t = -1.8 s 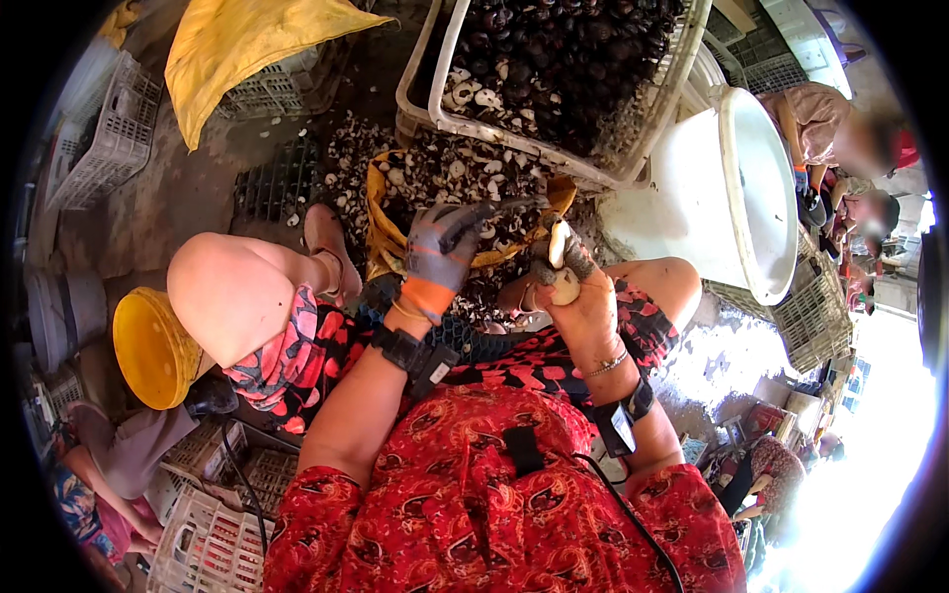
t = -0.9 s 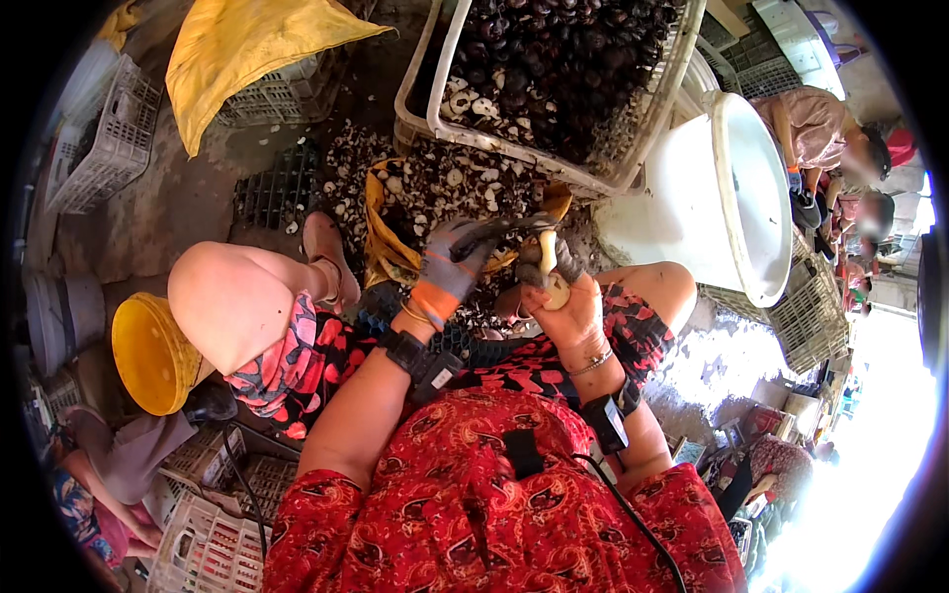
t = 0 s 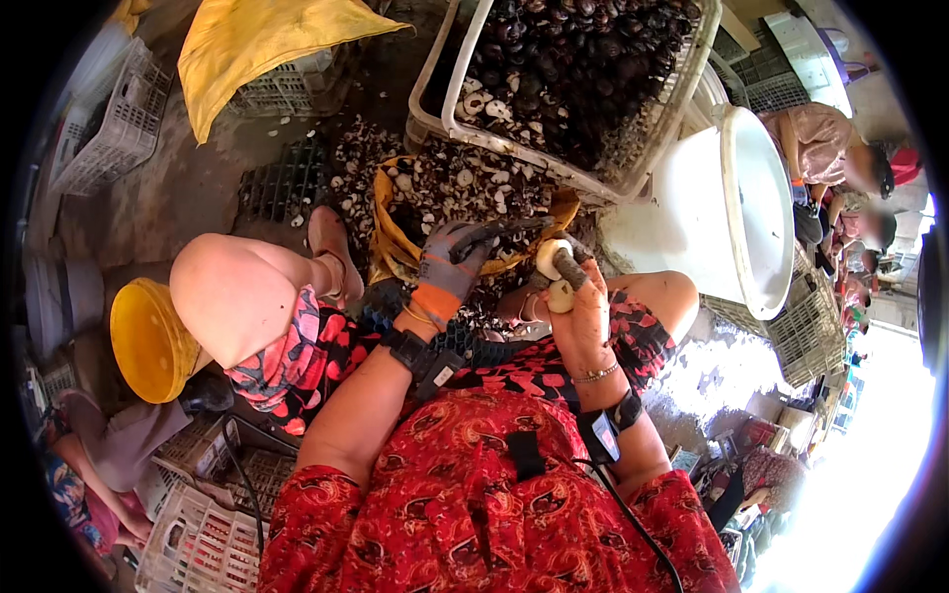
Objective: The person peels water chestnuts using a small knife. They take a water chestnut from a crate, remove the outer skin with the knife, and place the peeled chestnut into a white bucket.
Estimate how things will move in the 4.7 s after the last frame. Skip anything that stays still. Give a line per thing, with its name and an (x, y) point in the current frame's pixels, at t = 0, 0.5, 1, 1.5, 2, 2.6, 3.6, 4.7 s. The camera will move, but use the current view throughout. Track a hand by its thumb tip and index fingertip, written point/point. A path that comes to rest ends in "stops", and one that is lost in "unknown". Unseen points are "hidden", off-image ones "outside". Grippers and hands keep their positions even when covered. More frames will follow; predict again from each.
small knife: (513, 225) (514, 235) (526, 243) (551, 250) (558, 259) (559, 256) (487, 223) (508, 219)
dark-skinned water chestnut: hidden hidden hidden hidden hidden hidden (580, 158) (518, 248)
left hand: (495, 255)/(505, 238) (506, 259)/(512, 238) (510, 258)/(520, 241) (512, 255)/(520, 238) (505, 257)/(514, 239) (510, 262)/(526, 243) (467, 240)/(468, 226) (498, 244)/(505, 232)
right hand: (577, 267)/(573, 249) (573, 260)/(561, 252) (573, 266)/(566, 251) (570, 269)/(566, 253) (570, 268)/(558, 246) (568, 265)/(554, 256) (581, 163)/(576, 148) (506, 269)/(502, 244)

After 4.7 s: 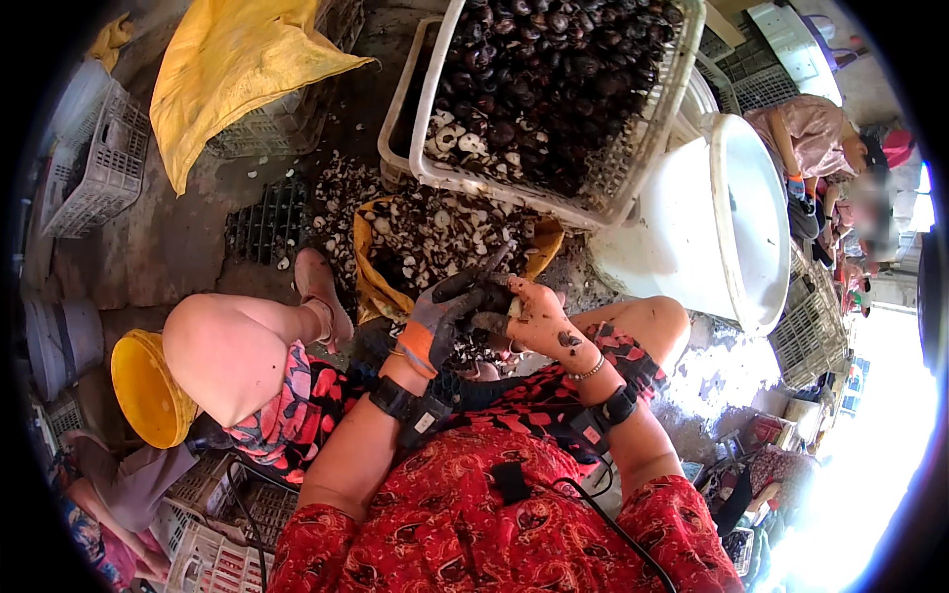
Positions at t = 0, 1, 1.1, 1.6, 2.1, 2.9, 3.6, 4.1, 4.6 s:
small knife: (486, 265) (487, 275) (516, 296) (538, 319) (533, 316) (502, 288) (515, 291) (498, 284) (503, 276)
dark-skinned water chestnut: (497, 298) (527, 312) (527, 312) (534, 305) (530, 301) (551, 285) (510, 318) hidden hidden
dark-skinned water chestnut: hidden hidden hidden hidden hidden hidden hidden (535, 307) (560, 279)
left hand: (476, 293)/(484, 277) (475, 305)/(486, 288) (477, 306)/(490, 291) (483, 317)/(495, 304) (488, 321)/(501, 304) (466, 305)/(475, 285) (494, 318)/(496, 287) (466, 294)/(471, 279) (469, 295)/(471, 278)
right hand: (484, 321)/(480, 294) (519, 335)/(520, 304) (517, 337)/(520, 301) (519, 336)/(522, 295) (541, 325)/(532, 296) (541, 306)/(557, 276) (541, 317)/(505, 309) (536, 325)/(532, 295) (543, 300)/(556, 268)

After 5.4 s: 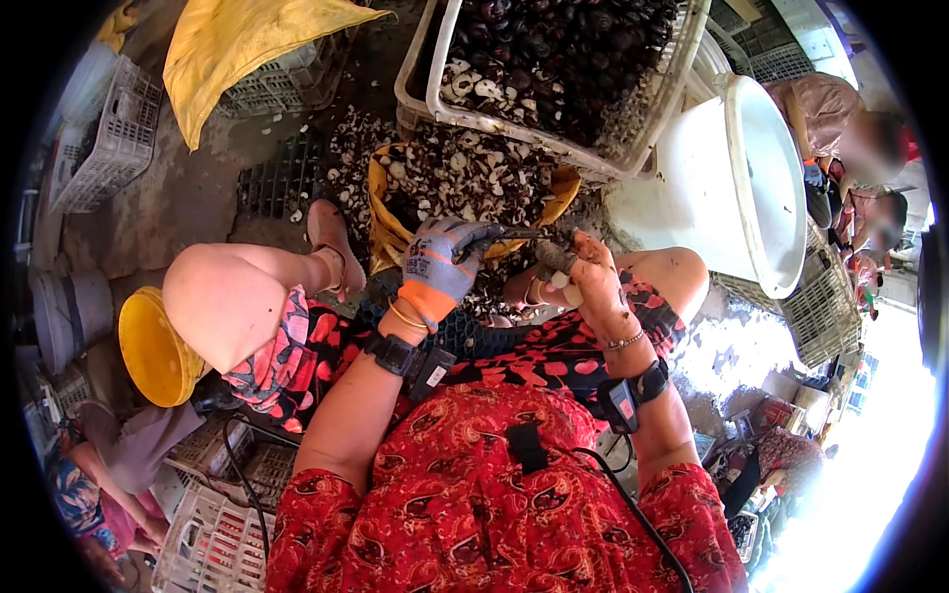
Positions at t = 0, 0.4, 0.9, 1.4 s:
small knife: (513, 233) (546, 246) (560, 260) (516, 226)
left hand: (478, 245)/(490, 225) (485, 242)/(496, 225) (488, 252)/(516, 240) (485, 237)/(508, 218)
right hand: (552, 276)/(544, 247) (542, 255)/(541, 226) (530, 275)/(531, 234) (540, 264)/(546, 224)

